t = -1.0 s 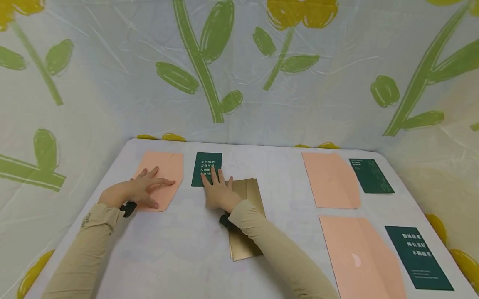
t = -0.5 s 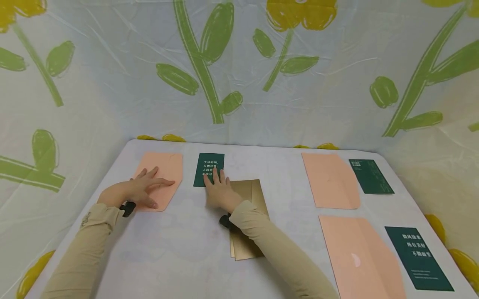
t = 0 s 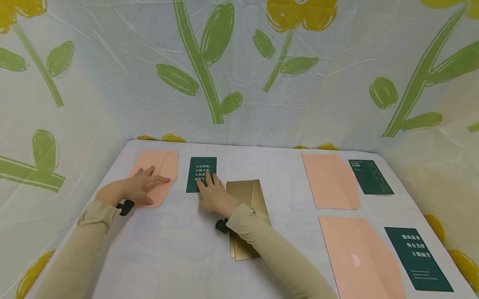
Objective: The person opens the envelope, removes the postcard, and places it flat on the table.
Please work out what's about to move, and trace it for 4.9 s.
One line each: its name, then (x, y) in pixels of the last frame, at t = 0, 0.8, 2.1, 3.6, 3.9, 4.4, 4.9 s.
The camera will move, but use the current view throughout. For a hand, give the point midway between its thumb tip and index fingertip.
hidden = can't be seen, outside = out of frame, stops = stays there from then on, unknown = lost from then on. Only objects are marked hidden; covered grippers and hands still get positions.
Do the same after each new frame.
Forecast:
pink envelope: (152, 178) (148, 174) (146, 173) (144, 174) stops
dark green postcard with white text: (201, 174) (193, 173) (190, 175) stops
left hand: (160, 193) (159, 191) (157, 190) (170, 183) (202, 189) (243, 220) (248, 225)
right hand: (199, 190) (190, 197) (188, 200) (198, 195) (224, 189) (258, 202) (257, 224)

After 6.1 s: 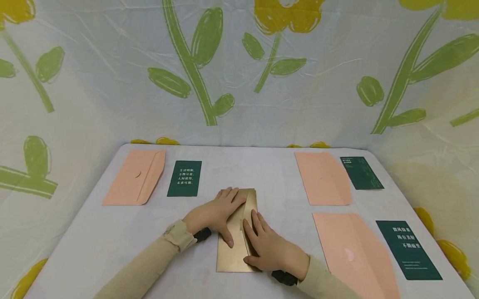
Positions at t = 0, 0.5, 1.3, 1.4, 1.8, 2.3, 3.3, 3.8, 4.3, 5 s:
gold envelope: (238, 228) (233, 241) (232, 246) (232, 245) (234, 241) stops
gold envelope: (239, 229) hidden hidden hidden (234, 247) stops
left hand: (243, 223) (239, 234) (236, 241) unknown
right hand: (244, 241) (238, 256) (237, 260) (237, 258) (239, 252) (240, 249) (261, 240) stops

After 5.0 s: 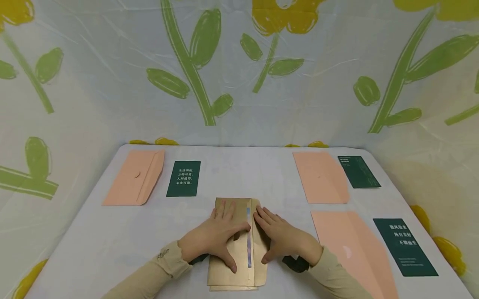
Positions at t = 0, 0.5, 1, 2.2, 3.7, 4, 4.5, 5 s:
left hand: (245, 249) (254, 238) (255, 235) (255, 239) (254, 236) (255, 238) (253, 240) (250, 243)

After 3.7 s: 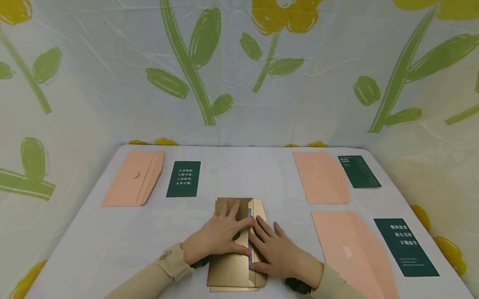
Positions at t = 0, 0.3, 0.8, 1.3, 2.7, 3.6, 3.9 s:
kitten postcard: (251, 238) (252, 238) (255, 234) (256, 233) (261, 239) (286, 239) (289, 240)
left hand: (255, 236) (255, 238) (253, 240) (250, 244) (251, 245) (246, 241) (246, 244)
right hand: (248, 249) (247, 247) (256, 239) (258, 228) (275, 240) (305, 242) (308, 237)

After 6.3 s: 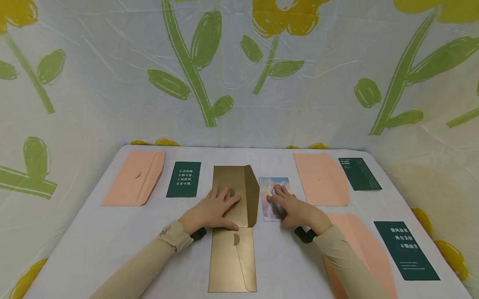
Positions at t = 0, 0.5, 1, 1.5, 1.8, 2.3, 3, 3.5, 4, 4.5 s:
gold envelope: (232, 196) (233, 180) (231, 174) stops
kitten postcard: (276, 199) (274, 185) (272, 177) stops
left hand: (241, 213) (241, 195) (239, 187) unknown
right hand: (279, 211) (275, 197) (274, 187) (273, 186) (273, 185) (274, 185) (273, 188) (274, 184) (260, 208) (244, 255)

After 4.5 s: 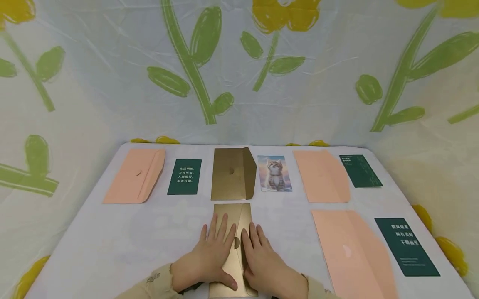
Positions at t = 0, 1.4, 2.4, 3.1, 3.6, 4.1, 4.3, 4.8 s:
right hand: (244, 252) (251, 247) (259, 258) (260, 261) (259, 260) (252, 257) (247, 249) (254, 247)

